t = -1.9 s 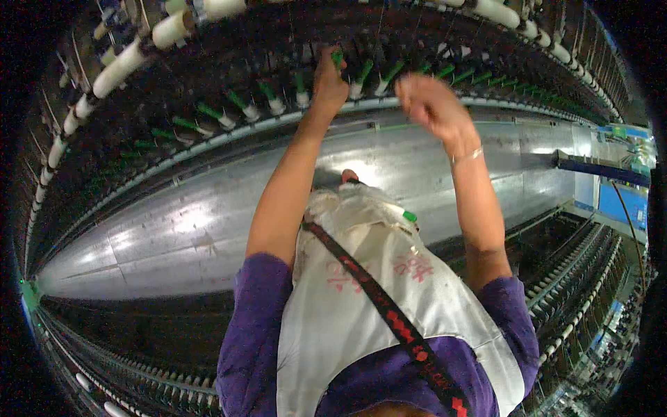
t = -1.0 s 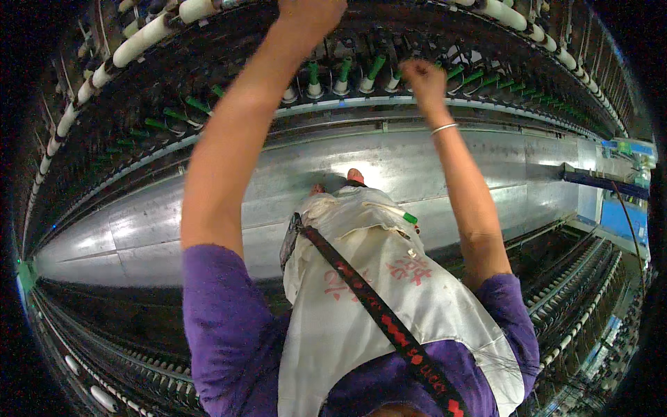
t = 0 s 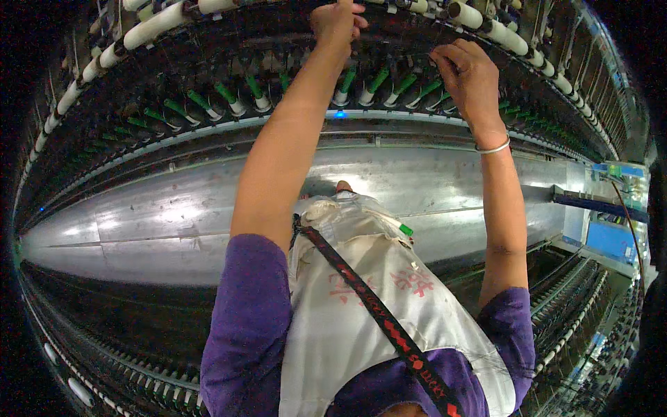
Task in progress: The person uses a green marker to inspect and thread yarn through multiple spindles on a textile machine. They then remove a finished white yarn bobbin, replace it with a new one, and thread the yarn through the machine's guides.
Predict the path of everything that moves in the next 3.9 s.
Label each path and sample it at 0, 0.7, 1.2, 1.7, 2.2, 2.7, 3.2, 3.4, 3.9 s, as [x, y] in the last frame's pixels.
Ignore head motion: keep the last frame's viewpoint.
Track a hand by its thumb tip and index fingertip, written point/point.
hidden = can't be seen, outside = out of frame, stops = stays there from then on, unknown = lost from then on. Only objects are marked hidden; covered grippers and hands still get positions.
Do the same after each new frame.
green bobbin with white yarn: [345, 87] [345, 87] [345, 87] [345, 87] [345, 87] [322, 71] [317, 127] [330, 132] [368, 167]
left hand: outside/[361, 17] [335, 185]/[342, 177] [377, 61]/[366, 36] [369, 95]/[376, 86] [350, 143]/[341, 123] [329, 61]/[318, 52] [298, 124]/[282, 104] [314, 129]/[298, 111] [360, 172]/[362, 161]
right hand: [435, 57]/[438, 52] [414, 5]/[426, 10] outside [395, 49]/[398, 42] [401, 213]/[406, 209] [376, 230]/[372, 218] [362, 169]/[363, 160] [350, 156]/[346, 147] [417, 109]/[418, 110]

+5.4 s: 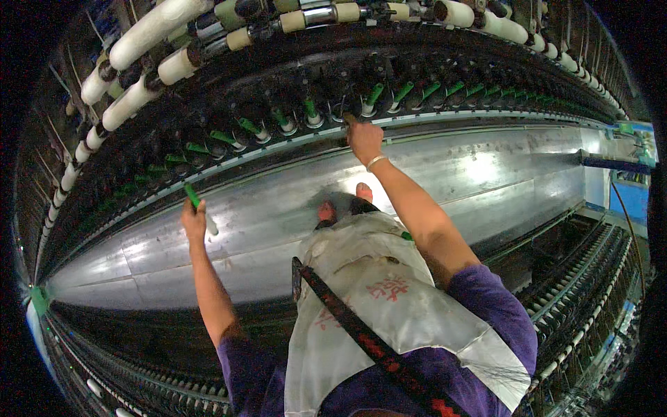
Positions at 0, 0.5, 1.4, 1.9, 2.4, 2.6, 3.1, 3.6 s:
green bobbin with white yarn: [201, 210] [319, 147] [353, 90] [351, 100] [353, 100] [353, 101] [355, 110] [355, 110]
left hand: [200, 200]/[195, 200] [320, 151]/[315, 139] [353, 101]/[348, 71] [359, 113]/[332, 87] [363, 116]/[334, 89] [363, 117]/[335, 89] [359, 166]/[361, 138] [396, 95]/[390, 61]
right hand: [350, 129]/[345, 116] [425, 140]/[426, 139] [389, 78]/[379, 84] [396, 5]/[384, 14] outside/[395, 8] [412, 2]/[394, 11] [372, 112]/[369, 110] outside/[401, 5]

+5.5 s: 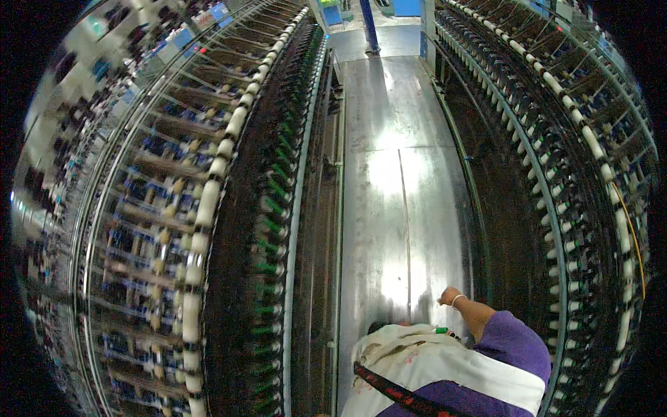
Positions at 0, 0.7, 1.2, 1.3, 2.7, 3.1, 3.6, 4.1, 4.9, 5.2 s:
nearly empty green bobbin: hidden hidden hidden hidden [327, 18] [327, 17] [331, 22] [351, 43] [333, 66] [332, 38]
left hand: [292, 389]/[277, 396] [348, 141]/[348, 139] [365, 92]/[362, 91] [357, 90]/[355, 90] [318, 16]/[321, 17] [325, 15]/[321, 16] [327, 21]/[327, 23] [351, 44]/[344, 44] [331, 64]/[327, 67] [331, 37]/[329, 37]
right hand: [436, 302]/[441, 304] [453, 177]/[454, 180] [435, 103]/[437, 105] [419, 78]/[419, 79] [338, 16]/[336, 16] [333, 15]/[327, 14] [335, 19]/[334, 19] [327, 20]/[328, 21] [328, 43]/[326, 45] [337, 28]/[336, 29]

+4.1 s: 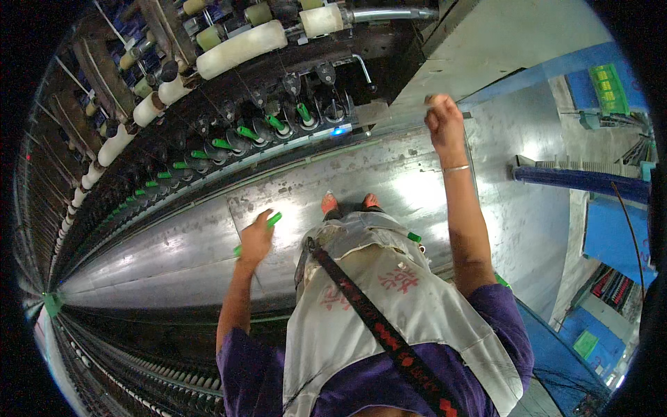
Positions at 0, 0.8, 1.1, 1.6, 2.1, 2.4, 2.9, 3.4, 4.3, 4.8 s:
nearly empty green bobbin: [257, 234] [196, 203] [279, 167] [335, 92] [340, 105] [337, 110] stops
thin wooden stick: [632, 229] [632, 229] [632, 229] [632, 229] [632, 229] [632, 229] [632, 229] [632, 229] [423, 32] [402, 72]
left hand: [271, 225]/[267, 208] [199, 198]/[192, 193] [278, 168]/[273, 161] [344, 96]/[338, 81] [350, 126]/[324, 94] [346, 164]/[344, 137] [367, 99]/[363, 79] [371, 77]/[334, 56] [325, 195]/[321, 179] [329, 204]/[327, 189]
right hand: [430, 104]/[427, 110] [350, 122]/[345, 116] [414, 142]/[415, 138] [411, 134]/[410, 140] [356, 41]/[346, 45] [363, 112]/[360, 113] [384, 19]/[394, 21] outside [530, 108]/[518, 107] [393, 87]/[397, 69]

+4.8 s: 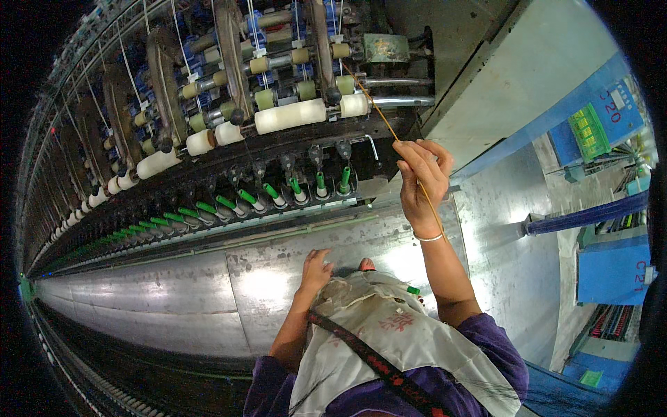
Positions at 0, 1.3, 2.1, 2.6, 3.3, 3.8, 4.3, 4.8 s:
thin wooden stick: [402, 148] [274, 55] [402, 89] [422, 84] [65, 234] [32, 283] [41, 169] [64, 109]
left hand: [330, 264]/[329, 250] [320, 270]/[319, 255] [303, 282]/[299, 268] [285, 309]/[286, 312] [211, 350]/[212, 348] [191, 378]/[192, 376] [110, 349]/[112, 348] [111, 348]/[111, 348]
right hand: [396, 159]/[400, 146] [299, 62]/[312, 54] [373, 87]/[382, 82] [384, 80]/[393, 81] [43, 274]/[50, 281] unknown

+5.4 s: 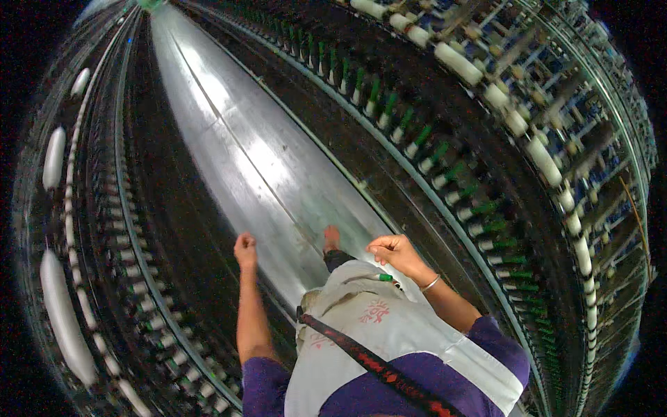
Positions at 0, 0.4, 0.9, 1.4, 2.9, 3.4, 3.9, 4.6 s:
green bobbin with white yarn: hidden [346, 76] [348, 65] [291, 54] [332, 36] [327, 32] [314, 53] [323, 39]
left hand: [254, 241]/[254, 239] [336, 110]/[340, 108] [356, 70]/[358, 64] [287, 42]/[287, 45] [352, 23]/[357, 26] [349, 20]/[351, 24] [342, 45]/[341, 52] [350, 25]/[352, 28]
right hand: [373, 249]/[369, 251] [351, 135]/[349, 137] [269, 121]/[270, 120] [248, 143]/[249, 146] [381, 32]/[376, 28] [378, 32]/[371, 28] [347, 48]/[346, 48] [372, 28]/[368, 25]

